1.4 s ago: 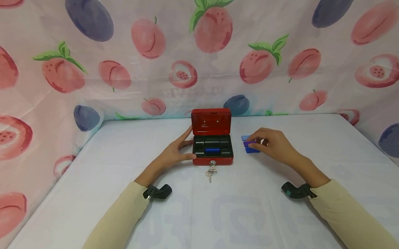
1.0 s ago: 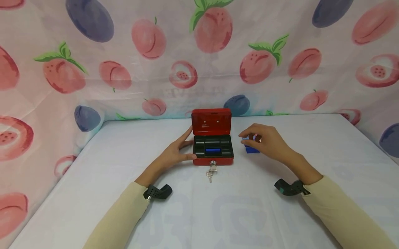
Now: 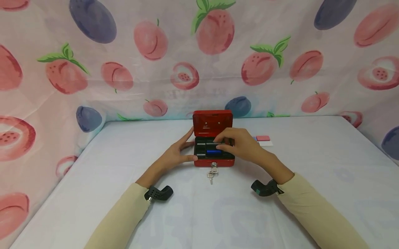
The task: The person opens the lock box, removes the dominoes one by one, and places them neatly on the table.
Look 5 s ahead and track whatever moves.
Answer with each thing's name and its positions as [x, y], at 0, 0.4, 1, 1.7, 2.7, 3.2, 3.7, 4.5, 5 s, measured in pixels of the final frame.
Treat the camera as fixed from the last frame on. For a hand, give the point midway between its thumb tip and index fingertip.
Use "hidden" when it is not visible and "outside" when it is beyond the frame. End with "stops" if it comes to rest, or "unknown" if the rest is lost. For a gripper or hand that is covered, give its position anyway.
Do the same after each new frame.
right hand: [217, 146] [216, 150] [215, 152] [216, 154] [215, 154] [215, 154] [215, 154] [215, 147] [219, 144]

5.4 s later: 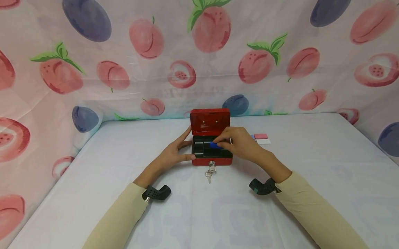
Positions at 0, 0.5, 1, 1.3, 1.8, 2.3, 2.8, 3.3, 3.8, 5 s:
dark blue domino: [216, 145] [216, 146] [216, 146] [216, 145] [218, 141] [234, 138] [250, 137] [263, 138] [268, 142] [269, 150]
right hand: [217, 144] [217, 145] [218, 146] [218, 145] [221, 140] [238, 137] [253, 137] [266, 138] [271, 141] [272, 148]

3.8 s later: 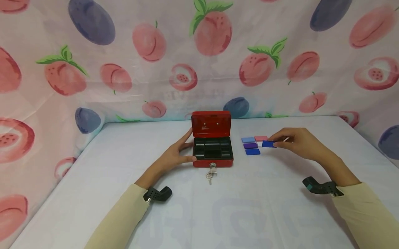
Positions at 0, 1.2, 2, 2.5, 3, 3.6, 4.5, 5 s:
dark blue domino: [269, 144] [269, 152] [269, 151] stops

